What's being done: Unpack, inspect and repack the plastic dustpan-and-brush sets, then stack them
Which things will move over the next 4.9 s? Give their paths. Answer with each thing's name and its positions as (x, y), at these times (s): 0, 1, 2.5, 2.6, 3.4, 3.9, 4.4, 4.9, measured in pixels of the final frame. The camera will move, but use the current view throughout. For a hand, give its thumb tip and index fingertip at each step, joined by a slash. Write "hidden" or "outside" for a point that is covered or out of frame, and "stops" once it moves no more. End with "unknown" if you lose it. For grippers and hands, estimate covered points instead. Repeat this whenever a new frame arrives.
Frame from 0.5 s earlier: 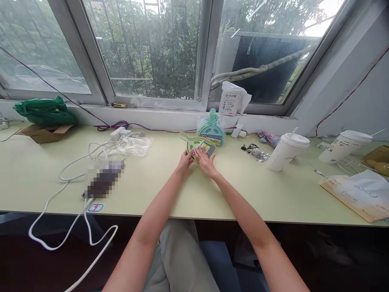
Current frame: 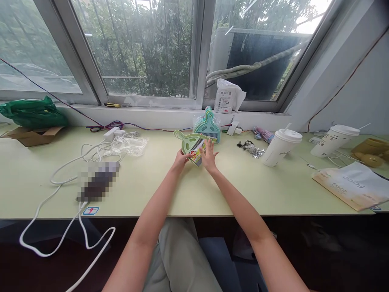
green dustpan and brush set: (193, 146) (203, 147) (191, 151) (192, 147) (199, 139) (197, 141) (190, 148) (186, 150)
colorful label card: (197, 151) (209, 151) (195, 155) (197, 152) (203, 147) (201, 149) (195, 154) (189, 156)
clear plastic bag: (131, 146) (139, 147) (172, 143) (176, 140) (196, 137) (195, 141) (190, 151) (185, 152)
left hand: (194, 155)/(191, 148) (161, 155)/(160, 148) (182, 152)/(183, 149) (177, 146)/(168, 138) (196, 156)/(198, 153) (196, 155)/(200, 154) (187, 157)/(187, 153) (181, 156)/(185, 154)
right hand: (201, 147)/(206, 138) (209, 152)/(212, 149) (195, 155)/(198, 153) (197, 153)/(200, 151) (204, 148)/(207, 147) (201, 151)/(204, 149) (200, 153)/(199, 157) (202, 154)/(198, 150)

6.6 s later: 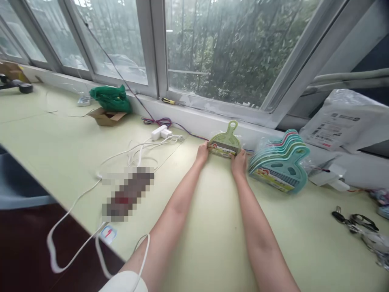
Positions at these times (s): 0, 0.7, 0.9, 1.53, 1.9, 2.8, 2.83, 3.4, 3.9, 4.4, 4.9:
green dustpan and brush set: (225, 142) (227, 132) stops
colorful label card: (222, 151) (225, 140) (227, 142) stops
clear plastic bag: (225, 144) (227, 134) stops
light blue dustpan: (280, 170) (280, 170) (280, 170) (279, 167) (276, 170) (248, 193) (249, 193) (266, 192) (241, 190) (256, 202) (237, 183)
light blue hand brush: (279, 172) (279, 172) (279, 172) (278, 169) (275, 172) (248, 192) (249, 192) (265, 190) (242, 189) (253, 205) (293, 226)
colorful label card: (274, 182) (274, 182) (274, 182) (273, 179) (271, 183) (250, 205) (251, 204) (274, 205) (255, 210) (353, 257) (353, 257)
clear plastic bag: (279, 168) (279, 168) (279, 168) (279, 165) (276, 168) (247, 191) (248, 191) (200, 157) (184, 153) stops
left hand: (212, 148)/(213, 143) (214, 137)/(212, 131) (206, 148)/(211, 145) (211, 172)/(217, 174) (218, 173)/(221, 172) (233, 188)/(233, 176) (233, 186)/(233, 177) (184, 161)/(191, 159) (232, 185)/(233, 184) (246, 195)/(248, 195) (218, 175)/(222, 176)
right hand: (231, 153)/(239, 148) (234, 145)/(241, 135) (239, 161)/(231, 151) (295, 188)/(303, 187) (301, 194)/(300, 193) (263, 209)/(264, 203) (263, 209)/(265, 204) (281, 215)/(282, 207) (260, 212)/(260, 211) (266, 210)/(264, 203) (311, 220)/(294, 219)

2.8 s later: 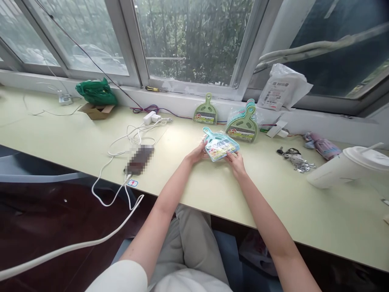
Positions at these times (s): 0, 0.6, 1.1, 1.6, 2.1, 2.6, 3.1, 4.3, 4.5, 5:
light blue dustpan: (220, 145) (230, 142) (216, 146) (224, 149) (213, 142) (207, 151) (231, 170) (217, 146) (210, 143) (208, 142)
light blue hand brush: (220, 145) (230, 141) (216, 145) (223, 152) (242, 154) (241, 164) (232, 160) (218, 146) (211, 143) (209, 142)
colorful label card: (221, 151) (233, 148) (224, 154) (272, 162) (272, 162) (272, 162) (272, 162) (271, 159) (241, 154) (235, 153)
clear plastic bag: (219, 144) (185, 130) (172, 129) stops
left hand: (208, 142)/(209, 138) (174, 135)/(179, 134) (209, 143)/(211, 144) (216, 145)/(219, 147) (199, 139)/(203, 140) (197, 142)/(194, 146) (221, 158)/(218, 161) (214, 147)/(211, 141) (207, 144)/(204, 138) (206, 143)/(202, 138)
right hand: (227, 151)/(230, 150) (237, 152)/(239, 149) (228, 155)/(228, 156) (229, 150)/(229, 149) (247, 145)/(242, 150) (238, 159)/(243, 159) (231, 156)/(232, 156) (258, 157)/(260, 153) (239, 156)/(235, 155) (230, 157)/(230, 152)

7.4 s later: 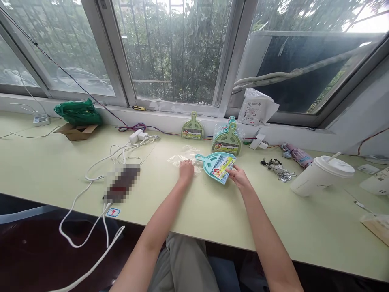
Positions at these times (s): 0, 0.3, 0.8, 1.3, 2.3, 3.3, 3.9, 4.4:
light blue dustpan: (217, 165) (214, 167) (210, 162) (211, 158) (221, 154) (207, 159) (215, 158) (192, 144)
light blue hand brush: (216, 165) (214, 166) (210, 161) (211, 157) (220, 153) (207, 159) (215, 159) (192, 146)
colorful label card: (224, 168) (221, 168) (215, 166) (216, 165) (223, 161) (208, 166) (215, 167) (192, 153)
clear plastic bag: (184, 160) (183, 157) (198, 150) (208, 151) (221, 151) (207, 160) (215, 160) (191, 145)
left hand: (193, 165)/(195, 164) (187, 161)/(190, 159) (198, 159)/(196, 152) (203, 160)/(206, 159) (218, 170)/(220, 165) (198, 166)/(200, 163) (205, 170)/(201, 157) (180, 152)/(181, 152)
right hand: (225, 169)/(227, 164) (222, 170)/(225, 166) (216, 168)/(218, 166) (217, 166)/(219, 163) (224, 164)/(227, 160) (223, 168)/(220, 164) (224, 167)/(227, 162) (201, 151)/(203, 148)

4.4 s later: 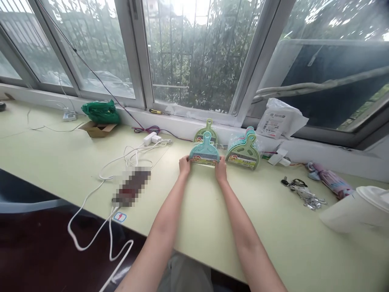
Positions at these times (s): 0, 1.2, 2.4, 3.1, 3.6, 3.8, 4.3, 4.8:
light blue dustpan: (205, 152) (205, 136) stops
light blue hand brush: (205, 154) (205, 137) stops
colorful label card: (204, 161) (203, 144) stops
clear plastic bag: (205, 153) (205, 136) stops
green dustpan and brush set: (244, 153) (244, 153) (209, 175) (197, 162) (197, 162) (202, 164) (214, 173) (200, 166)
colorful label card: (242, 162) (242, 162) (211, 181) (199, 169) (199, 168) (204, 170) (219, 181) (205, 172)
clear plastic bag: (244, 151) (244, 151) (209, 179) (197, 162) (197, 162) (202, 164) (215, 175) (202, 168)
left hand: (192, 159)/(193, 159) (197, 140)/(190, 134) (203, 172)/(202, 169) (192, 164)/(191, 161) (192, 163)/(190, 161) (198, 166)/(196, 162) (208, 175)/(208, 169) (195, 167)/(195, 164)
right hand: (215, 160)/(217, 157) (212, 146)/(210, 139) (233, 173)/(230, 174) (236, 159)/(236, 152) (238, 163)/(238, 156) (229, 171)/(224, 167) (222, 183)/(220, 189) (238, 171)/(237, 160)

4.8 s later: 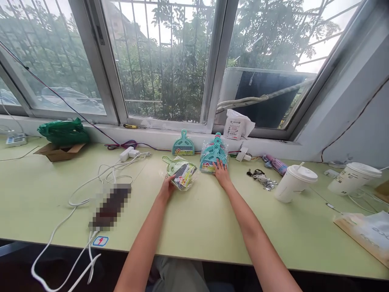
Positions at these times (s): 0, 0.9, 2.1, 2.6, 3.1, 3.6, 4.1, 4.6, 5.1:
green dustpan and brush set: (181, 172) (177, 168) (201, 181) (212, 177) (194, 181) stops
colorful label card: (185, 177) (183, 172) (206, 187) (217, 183) (208, 186) (236, 176) (235, 178) (249, 187) (249, 187)
clear plastic bag: (182, 174) (178, 170) (200, 182) (158, 161) (155, 166) stops
left hand: (176, 174)/(176, 172) (176, 171)/(173, 169) (189, 179)/(192, 176) (157, 169)/(160, 170) (187, 176)/(188, 175) (187, 176)/(191, 175) (185, 173)/(188, 174) (186, 174)/(190, 175) (187, 176)/(192, 174)
right hand: (214, 172)/(212, 162) (214, 168)/(204, 164) (207, 188)/(209, 186) (218, 185)/(220, 184) (215, 184)/(215, 188) (213, 179)/(212, 178) (242, 184)/(242, 183) (241, 191)/(242, 188) (195, 177)/(198, 178)

